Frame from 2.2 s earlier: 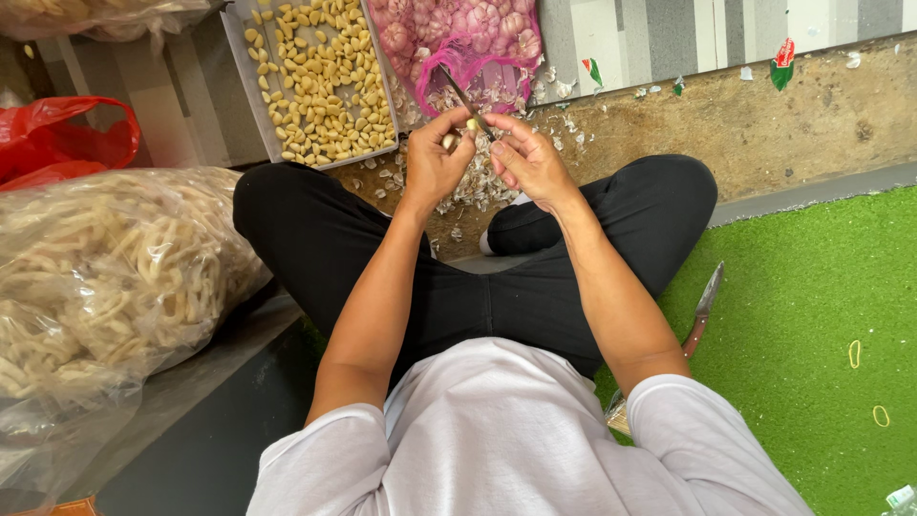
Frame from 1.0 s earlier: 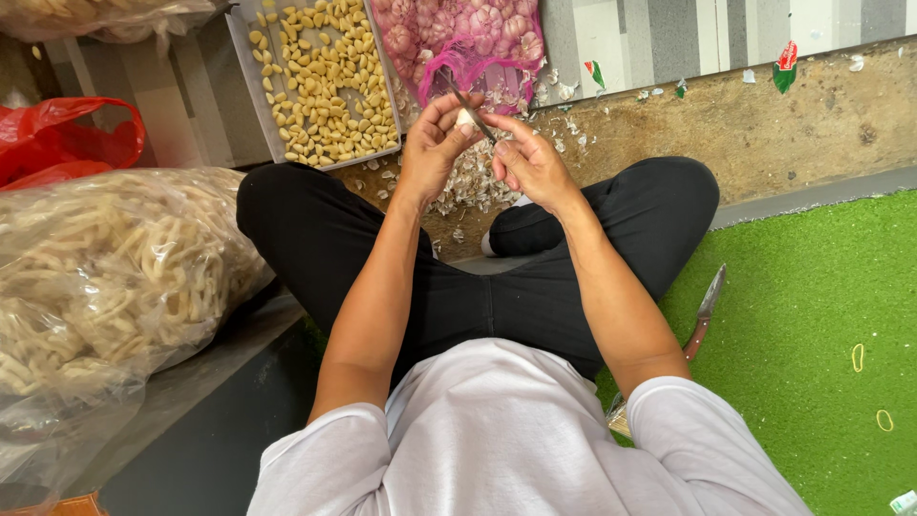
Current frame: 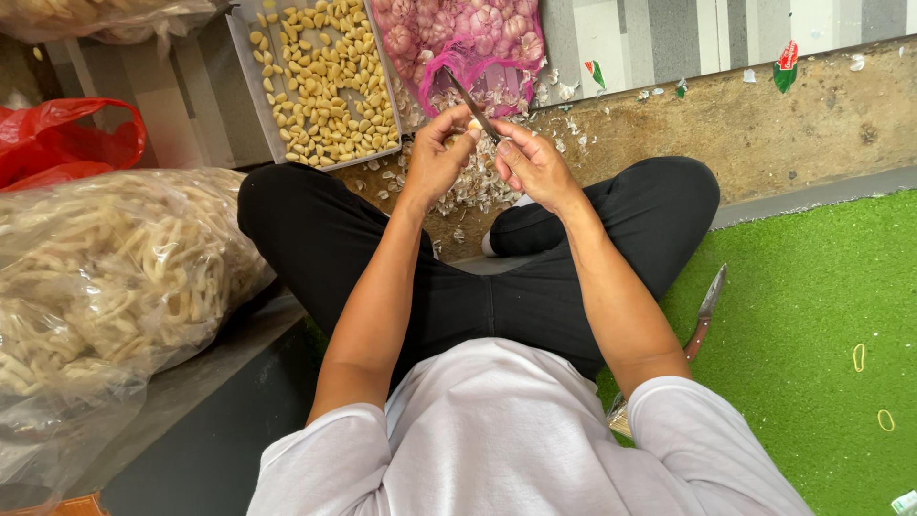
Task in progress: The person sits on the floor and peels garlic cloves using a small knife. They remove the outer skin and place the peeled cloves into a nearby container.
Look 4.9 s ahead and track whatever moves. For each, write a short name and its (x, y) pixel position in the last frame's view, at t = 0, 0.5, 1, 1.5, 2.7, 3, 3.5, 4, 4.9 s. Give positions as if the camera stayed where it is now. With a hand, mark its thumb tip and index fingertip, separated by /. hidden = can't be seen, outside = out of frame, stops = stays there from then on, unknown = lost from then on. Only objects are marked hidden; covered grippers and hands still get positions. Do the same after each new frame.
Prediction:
small paring knife: (476, 110) (468, 112) (468, 113) (475, 113) (511, 89) (474, 113) (476, 110) (480, 109) (473, 111)
right hand: (499, 150)/(484, 123) (490, 151)/(488, 111) (490, 153)/(484, 113) (494, 144)/(491, 129) (524, 124)/(516, 118) (498, 146)/(491, 126) (498, 144)/(487, 125) (504, 141)/(490, 125) (495, 147)/(487, 125)

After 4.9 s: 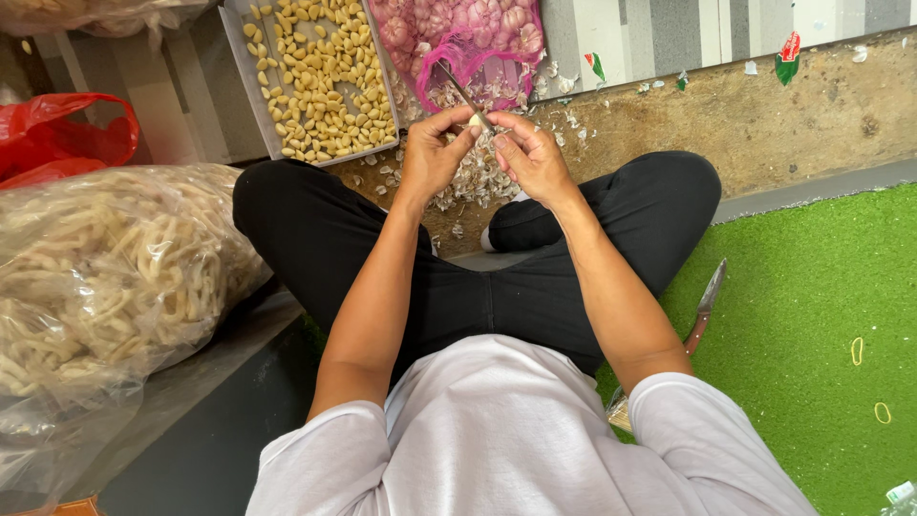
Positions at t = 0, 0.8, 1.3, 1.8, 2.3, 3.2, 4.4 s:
left hand: (481, 129)/(479, 109) (480, 130)/(472, 116) (477, 130)/(472, 115) (475, 127)/(467, 117) (471, 125)/(470, 112) (467, 124)/(464, 97) (441, 107)/(449, 77)

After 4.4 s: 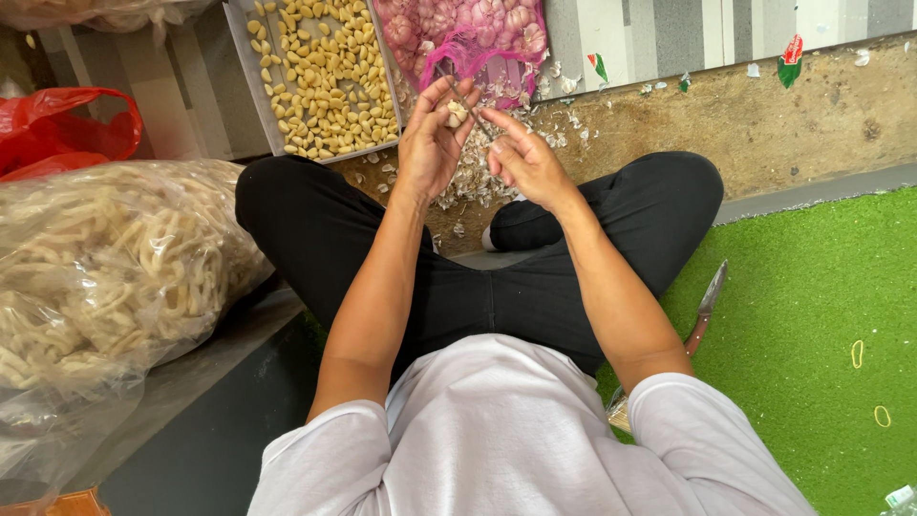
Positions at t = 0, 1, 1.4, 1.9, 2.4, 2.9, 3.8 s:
garlic clove: (457, 110) (468, 111) (471, 113) (473, 115) (477, 120) (485, 119) (487, 119)
left hand: (443, 107)/(451, 77) (463, 112)/(465, 107) (463, 115)/(474, 106) (469, 114)/(472, 111) (474, 119)/(474, 116) (483, 123)/(482, 119) (481, 122)/(480, 117)

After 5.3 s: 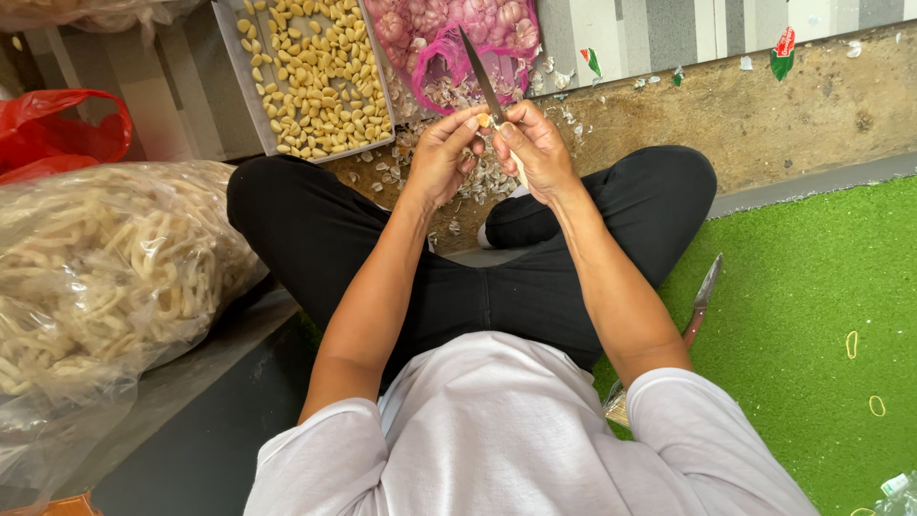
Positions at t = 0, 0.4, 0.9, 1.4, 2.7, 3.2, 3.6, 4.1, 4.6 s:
small paring knife: (487, 90) (485, 97) (470, 101) (473, 96) (478, 96) (478, 96) (474, 98) (479, 98) (482, 100)
left hand: (473, 124)/(485, 109) (487, 133)/(489, 117) (475, 121)/(473, 105) (473, 120)/(474, 105) (478, 122)/(477, 105) (476, 121)/(476, 105) (473, 121)/(478, 106) (474, 121)/(473, 102) (339, 99)/(360, 91)
right hand: (504, 126)/(502, 129) (501, 131)/(502, 135) (490, 139)/(483, 114) (493, 138)/(484, 112) stops

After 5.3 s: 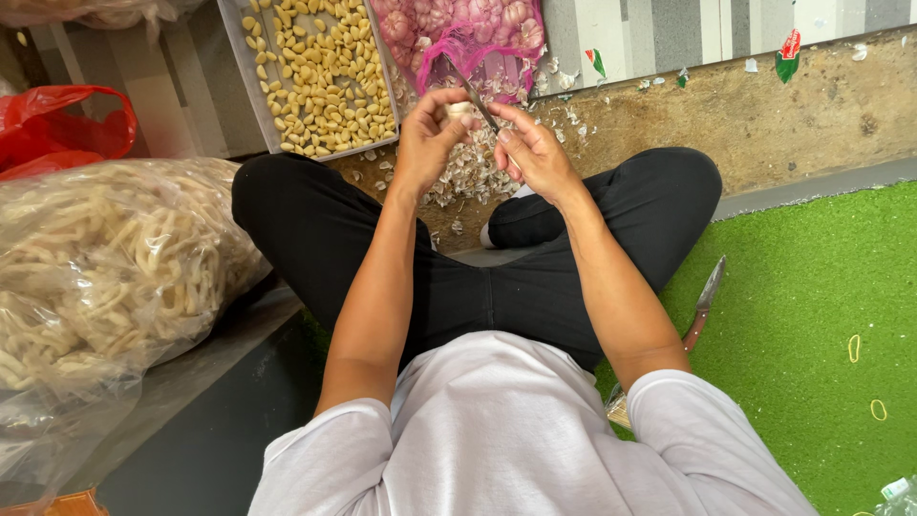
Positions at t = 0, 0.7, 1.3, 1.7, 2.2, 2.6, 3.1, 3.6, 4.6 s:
small paring knife: (479, 105) (470, 122) (469, 110) (469, 104) (475, 104) (479, 101) (469, 101) (468, 107) (482, 104)
garlic clove: (458, 109) (462, 122) (456, 116) (463, 117) (469, 112) (472, 111) (470, 108) (468, 110) (481, 121)
left hand: (467, 115)/(465, 91) (468, 121)/(480, 118) (463, 109)/(470, 101) (458, 112)/(474, 93) (465, 111)/(468, 94) (472, 118)/(472, 101) (473, 118)/(469, 92) (471, 117)/(466, 100) (485, 129)/(479, 116)
right hand: (500, 135)/(488, 110) (494, 149)/(478, 123) (492, 144)/(476, 127) (495, 140)/(482, 120) (496, 139)/(484, 113) (497, 137)/(488, 107) (492, 142)/(486, 100) (491, 145)/(484, 104) (494, 137)/(494, 112)

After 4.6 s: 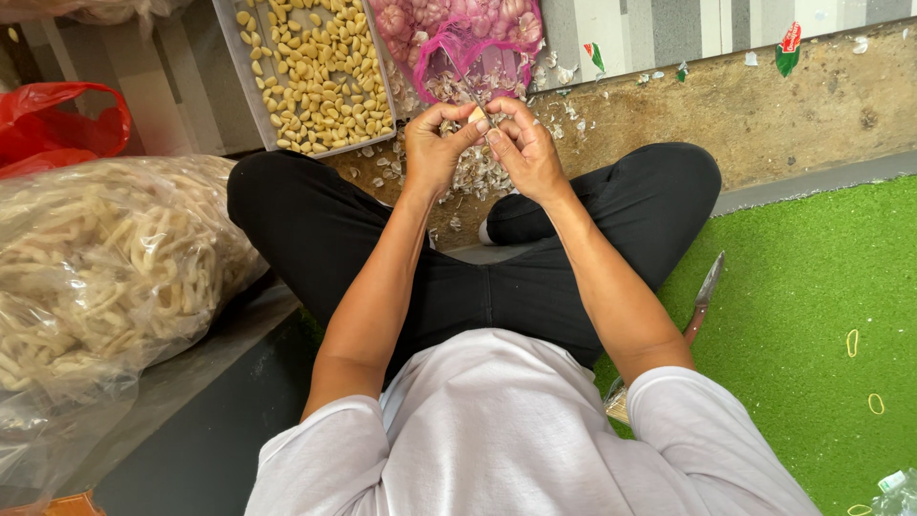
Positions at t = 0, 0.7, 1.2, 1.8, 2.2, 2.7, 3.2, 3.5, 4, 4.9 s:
garlic clove: (477, 118) (475, 118) (478, 116) (476, 123) (478, 120) (470, 110) (470, 109) (469, 107) (460, 106) (471, 119)
left hand: (481, 126)/(474, 113) (470, 121)/(470, 111) (471, 119)/(475, 104) (470, 120)/(477, 112) (470, 118)/(476, 105) (463, 117)/(467, 94) (468, 119)/(464, 99) (464, 117)/(462, 92) (458, 109)/(459, 89) (475, 124)/(470, 109)

